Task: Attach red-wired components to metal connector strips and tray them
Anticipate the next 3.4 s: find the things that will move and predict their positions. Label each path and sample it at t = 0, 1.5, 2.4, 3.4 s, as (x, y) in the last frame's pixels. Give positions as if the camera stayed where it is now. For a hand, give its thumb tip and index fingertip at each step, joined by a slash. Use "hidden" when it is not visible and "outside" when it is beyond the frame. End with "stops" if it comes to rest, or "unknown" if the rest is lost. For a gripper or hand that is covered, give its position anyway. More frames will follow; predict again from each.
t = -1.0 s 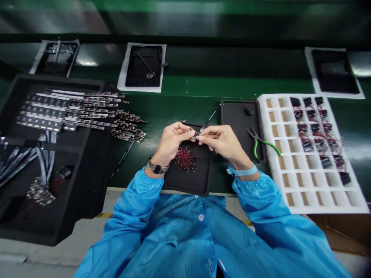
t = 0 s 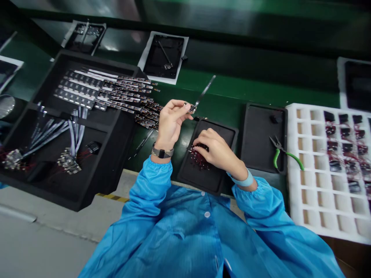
flex connector strip with small circuit board: (199, 100) (215, 119) (210, 135) (209, 140)
left hand: (192, 105)/(183, 105) (208, 117)/(208, 112) (214, 137)/(214, 135) (212, 140)/(213, 141)

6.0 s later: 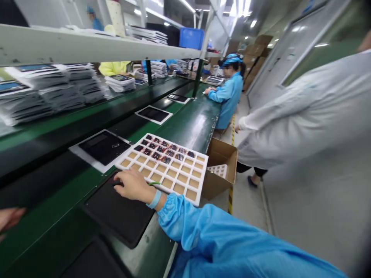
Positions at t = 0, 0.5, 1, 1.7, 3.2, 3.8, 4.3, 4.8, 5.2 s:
right hand: (115, 188)/(116, 184) (124, 180)/(123, 179) (134, 160)/(129, 159) (112, 177)/(112, 175) (79, 222)/(83, 219) (74, 230)/(79, 226) (63, 242)/(74, 235) outside/(65, 268) outside

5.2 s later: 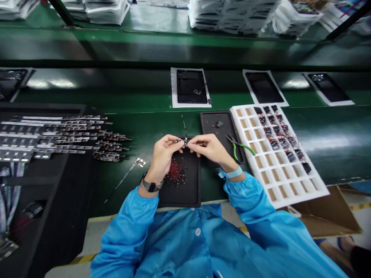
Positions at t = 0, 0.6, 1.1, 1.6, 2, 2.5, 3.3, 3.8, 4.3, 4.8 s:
flex connector strip with small circuit board: (185, 137) (188, 139) (189, 139) (189, 139) (189, 140) (190, 142) (165, 128) (154, 121) (155, 122) (157, 124)
left hand: (186, 142)/(181, 141) (186, 145)/(179, 142) (188, 144)/(182, 143) (188, 145)/(182, 146) (188, 146)/(182, 146) (189, 148)/(181, 148) (163, 134)/(155, 137) (151, 128)/(145, 131) (151, 129)/(146, 131) (153, 132)/(149, 131)
right hand: (188, 147)/(187, 148) (192, 147)/(188, 147) (188, 147)/(187, 148) (188, 148)/(188, 151) (188, 149)/(187, 151) (187, 151)/(188, 152) (185, 153)/(183, 150) (169, 159)/(169, 156) (171, 160)/(171, 159) (170, 154)/(169, 154)

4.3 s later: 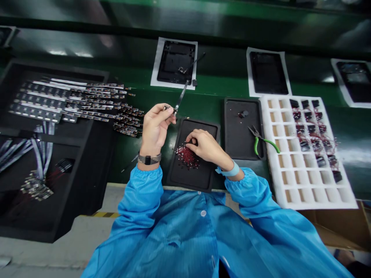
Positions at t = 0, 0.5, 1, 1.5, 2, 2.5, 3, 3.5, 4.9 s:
flex connector strip with small circuit board: (180, 100) (181, 104) (188, 120) (201, 133) (201, 133) (201, 134) (200, 135) (201, 136) (217, 68)
small black speaker with red wires: (245, 114) (245, 114) (245, 114) (245, 114) (245, 114) (245, 114) (245, 114) (245, 114) (264, 115)
left hand: (176, 107)/(169, 109) (177, 110)/(172, 109) (187, 117)/(187, 112) (199, 137)/(202, 134) (200, 139)/(199, 137) (199, 140)/(200, 138) (200, 142)/(198, 139) (202, 143)/(200, 140) (201, 96)/(196, 95)
right hand: (187, 145)/(187, 144) (190, 137)/(188, 137) (199, 132)/(197, 135) (201, 141)/(199, 144) (201, 142)/(200, 145) (200, 144)/(200, 148) (200, 144)/(198, 145) (200, 145)/(199, 147) (251, 116)/(246, 114)

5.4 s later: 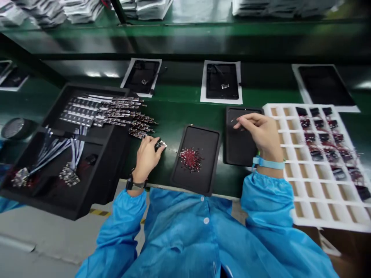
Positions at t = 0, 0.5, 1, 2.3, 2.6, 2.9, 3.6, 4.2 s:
flex connector strip with small circuit board: (159, 146) (156, 139) (180, 111) (206, 126) (205, 127) (207, 132) (203, 129) (181, 108)
left hand: (163, 146)/(160, 140) (161, 137)/(158, 133) (169, 111)/(165, 107) (203, 131)/(194, 130) (203, 132)/(194, 131) (204, 135)/(195, 133) (197, 129)/(189, 126) (173, 113)/(165, 113)
right hand: (239, 119)/(237, 121) (212, 132)/(213, 134) (206, 136)/(207, 139) (204, 134)/(204, 136) (203, 134)/(204, 136) (204, 138)/(204, 140) (206, 133)/(204, 134) (184, 152)/(184, 153)

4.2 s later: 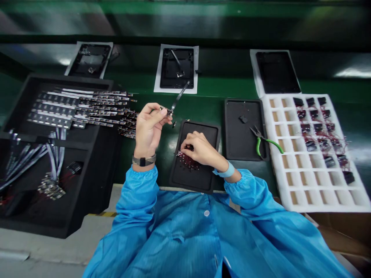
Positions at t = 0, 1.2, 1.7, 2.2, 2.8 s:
flex connector strip with small circuit board: (177, 102) hidden hidden hidden (204, 130)
right hand: (182, 150)/(182, 151) (203, 139)/(204, 135) (209, 146)/(210, 136) (212, 135)/(208, 133) (205, 138)/(203, 139)

